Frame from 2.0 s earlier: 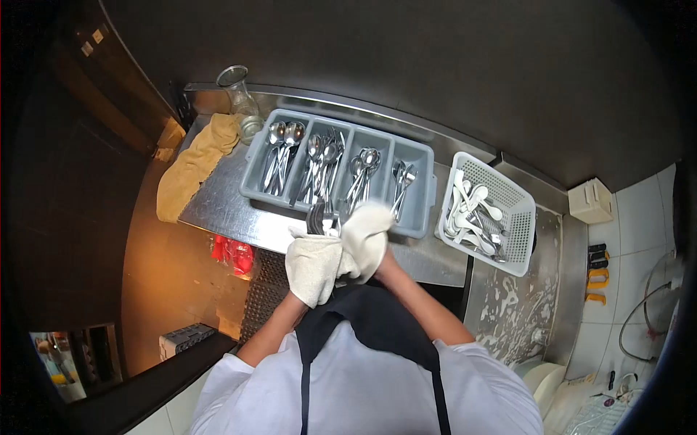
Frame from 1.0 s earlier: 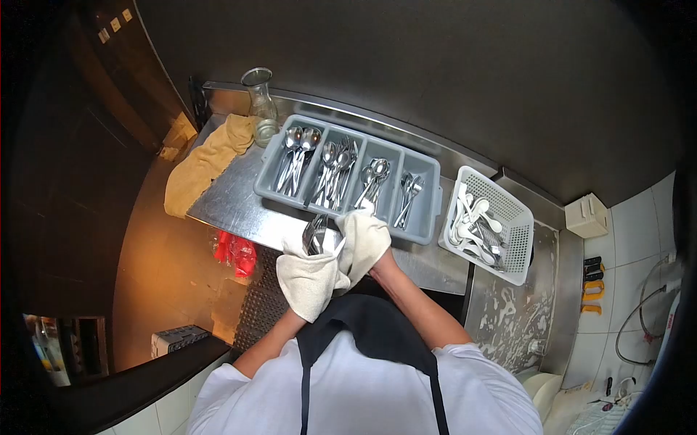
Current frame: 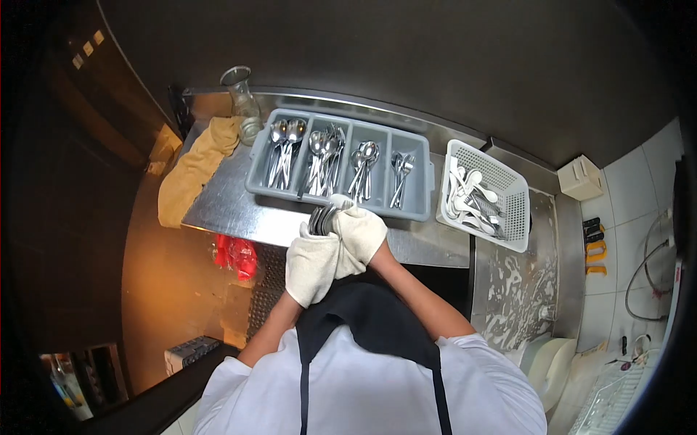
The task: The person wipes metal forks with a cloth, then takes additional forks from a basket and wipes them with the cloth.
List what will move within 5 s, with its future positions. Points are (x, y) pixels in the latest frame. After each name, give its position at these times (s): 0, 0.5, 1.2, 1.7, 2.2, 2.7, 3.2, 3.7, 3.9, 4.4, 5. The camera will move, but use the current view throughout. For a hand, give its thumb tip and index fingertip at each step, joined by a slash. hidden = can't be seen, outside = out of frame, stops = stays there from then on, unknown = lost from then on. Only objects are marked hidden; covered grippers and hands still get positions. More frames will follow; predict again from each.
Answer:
white cloth: (332, 250) (369, 241) (387, 241) (388, 231) (396, 231) (384, 239) (387, 239) (386, 236) (376, 242) (386, 245) (360, 227)
bunch of metal forks: (321, 223) (354, 213) (375, 216) (383, 208) (388, 208) (379, 213) (387, 213) (385, 209) (379, 211) (383, 219) (355, 209)
left hand: (334, 251)/(333, 245) (364, 244)/(364, 233) (390, 232)/(388, 237) (391, 232)/(388, 227) (399, 231)/(395, 225) (386, 241)/(381, 241) (390, 236)/(386, 236) (405, 260)/(389, 248) (393, 245)/(379, 241) (394, 242)/(390, 242) (363, 231)/(358, 223)
right hand: (340, 226)/(336, 226) (387, 214)/(387, 211) (386, 213)/(385, 209) (407, 195)/(406, 197) (403, 213)/(404, 211) (395, 220)/(398, 217) (402, 209)/(396, 210) (393, 205)/(386, 200) (386, 225)/(382, 219) (395, 213)/(395, 205) (387, 187)/(382, 182)

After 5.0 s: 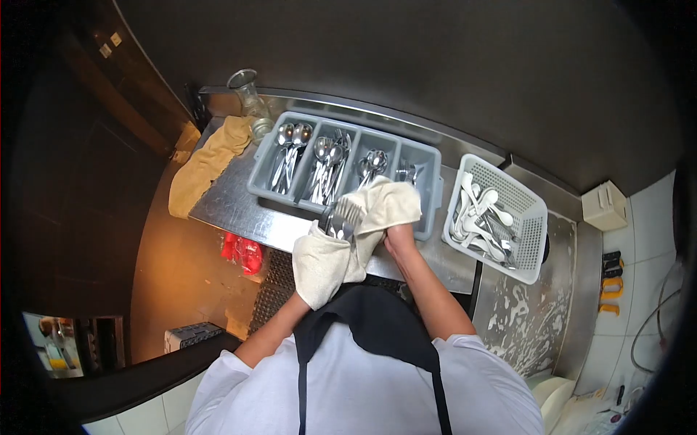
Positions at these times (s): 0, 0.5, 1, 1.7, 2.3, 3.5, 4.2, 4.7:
white cloth: (346, 241) (309, 240) (316, 235) (322, 244) (318, 241) (361, 258) (357, 254) (359, 253)
bunch of metal forks: (341, 223) (300, 210) (311, 208) (310, 216) (311, 212) (363, 225) (361, 225) (358, 219)
left hand: (346, 247)/(343, 238) (319, 236)/(317, 245) (326, 240)/(319, 235) (327, 241)/(321, 243) (326, 235)/(322, 237) (378, 263)/(362, 248) (364, 276)/(353, 257) (362, 262)/(354, 248)
right hand: (382, 202)/(378, 196) (316, 209)/(321, 209) (334, 204)/(332, 200) (325, 215)/(324, 206) (333, 213)/(331, 207) (373, 231)/(371, 223) (379, 225)/(379, 212) (382, 225)/(375, 219)

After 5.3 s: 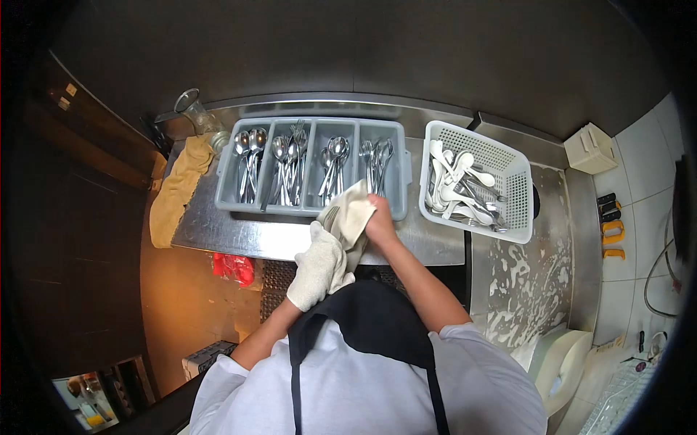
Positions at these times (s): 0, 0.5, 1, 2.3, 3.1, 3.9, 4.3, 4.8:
white cloth: (330, 248) (336, 246) (333, 257) (279, 263) (317, 272) (367, 255) (370, 233) (440, 223)
bunch of metal forks: (329, 217) (335, 218) (342, 213) hidden hidden hidden hidden hidden
bunch of metal forks: hidden hidden hidden hidden hidden hidden (386, 214) (456, 218)
left hand: (349, 267)/(329, 238) (348, 256)/(333, 233) (344, 254)/(343, 245) (255, 248)/(221, 230) (344, 264)/(321, 236) (392, 242)/(394, 234) (406, 215)/(404, 214) (453, 195)/(458, 209)
right hand: (357, 202)/(351, 198) (361, 204)/(349, 206) (349, 220)/(340, 216) (496, 214)/(494, 203) (519, 199)/(516, 196) (465, 205)/(464, 199) (519, 200)/(519, 198) (487, 173)/(483, 171)

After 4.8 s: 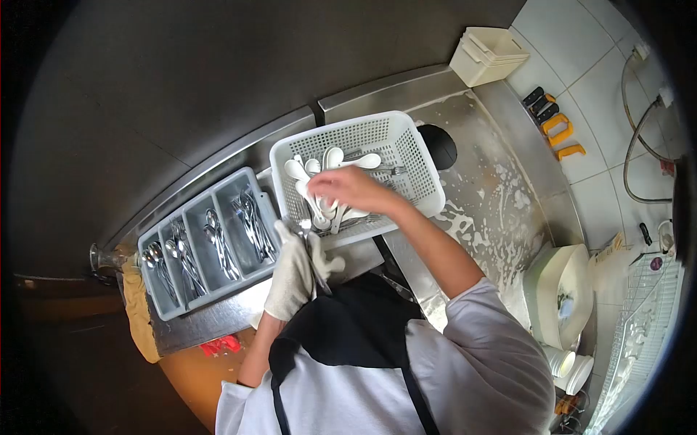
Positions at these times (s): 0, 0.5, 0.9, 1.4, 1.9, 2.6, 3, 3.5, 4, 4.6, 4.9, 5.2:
white cloth: (296, 272) (288, 271) (282, 279) (273, 289) (268, 265) (280, 275) (280, 272) (282, 280) (278, 278) (276, 258) (285, 262) (277, 273)
bunch of metal forks: (313, 256) (288, 248) (282, 240) (279, 265) (277, 254) (281, 252) (290, 249) (285, 241) (276, 238) (286, 231) (287, 220) (270, 235)
left hand: (299, 235)/(311, 246) (288, 232)/(303, 237) (277, 242)/(292, 248) (269, 249)/(288, 268) (260, 224)/(281, 232) (279, 248)/(286, 246) (277, 240)/(294, 245) (289, 254)/(291, 249) (277, 254)/(280, 251) (274, 225)/(292, 225) (299, 242)/(297, 243) (279, 243)/(280, 242)
right hand: (323, 190)/(323, 186) (360, 154)/(361, 150) (372, 180)/(378, 176) (395, 156)/(395, 151) (353, 156)/(347, 151) (402, 204)/(406, 201) (363, 177)/(365, 181) (375, 221)/(385, 193) (367, 204)/(371, 201) (341, 146)/(338, 139) (355, 148)/(359, 143) (382, 175)/(385, 168)

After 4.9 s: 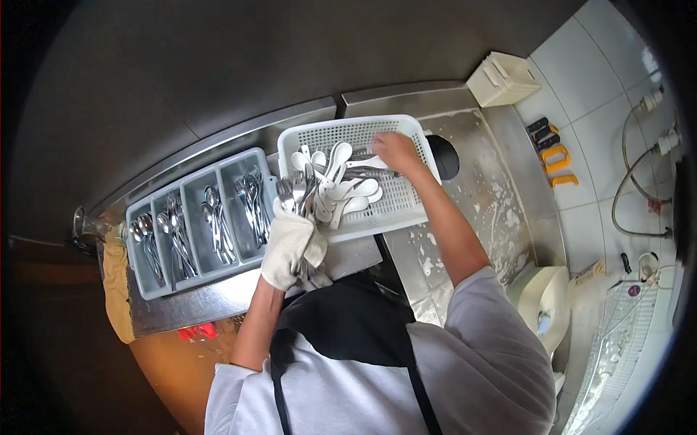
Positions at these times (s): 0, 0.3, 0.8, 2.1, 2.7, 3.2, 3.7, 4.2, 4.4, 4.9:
white cloth: (292, 250) (283, 260) (284, 262) (299, 242) (297, 246) (298, 245) (297, 247) (293, 253) (293, 253) (294, 261)
bunch of metal forks: (300, 207) (280, 220) (284, 226) (293, 209) (291, 208) (291, 208) (289, 207) (291, 218) (291, 218) (294, 225)
left hand: (310, 231)/(307, 231) (288, 230)/(290, 229) (314, 241)/(300, 244) (297, 222)/(299, 228) (305, 223)/(308, 227) (304, 221)/(307, 228) (291, 222)/(293, 230) (319, 228)/(315, 236) (317, 231)/(312, 241) (308, 234)/(310, 237)
right hand: (373, 146)/(377, 142) (391, 176)/(395, 170) (404, 172)/(403, 170) (395, 200)/(394, 201) (372, 189)/(359, 181) (383, 177)/(380, 174) (372, 189)/(373, 186) (375, 200)/(371, 197) (381, 155)/(380, 158) (380, 161)/(379, 159)

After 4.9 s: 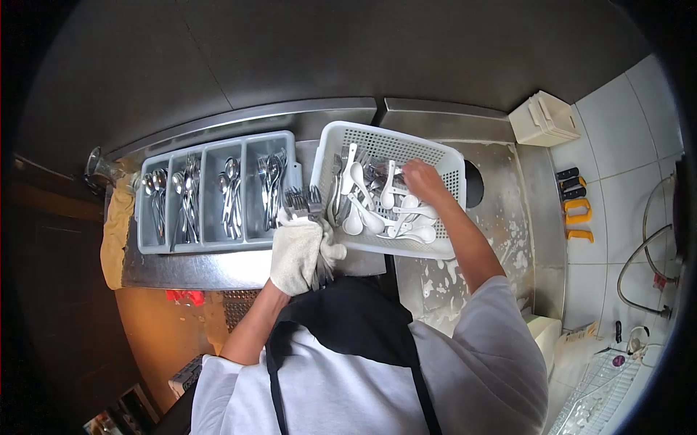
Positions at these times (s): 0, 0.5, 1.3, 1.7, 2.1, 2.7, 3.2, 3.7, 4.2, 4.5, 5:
white cloth: (301, 253) (308, 240) (295, 246) (290, 243) (300, 245) (268, 259) (236, 262) (213, 272) (208, 277) (192, 285) (197, 289)
bunch of metal forks: (309, 217) (330, 215) (308, 225) (303, 225) (316, 214) (289, 234) (247, 244) (231, 254) (220, 267) (198, 270) (198, 269)
left hand: (321, 230)/(322, 233) (324, 207)/(335, 213) (318, 226)/(311, 240) (320, 226)/(313, 237) (322, 218)/(324, 220) (288, 231)/(288, 237) (260, 246)/(259, 255) (232, 261)/(236, 266) (231, 277)/(229, 275) (210, 281)/(209, 287) (218, 284)/(212, 288)
right hand: (409, 173)/(407, 171) (350, 196)/(350, 200) (395, 175)/(398, 169) (427, 166)/(430, 168) (338, 239)/(342, 229) (286, 235)/(293, 239) (248, 267)/(258, 256) (245, 226)/(254, 221) (229, 238)/(240, 219) (203, 250)/(201, 230) (193, 243)/(192, 218)

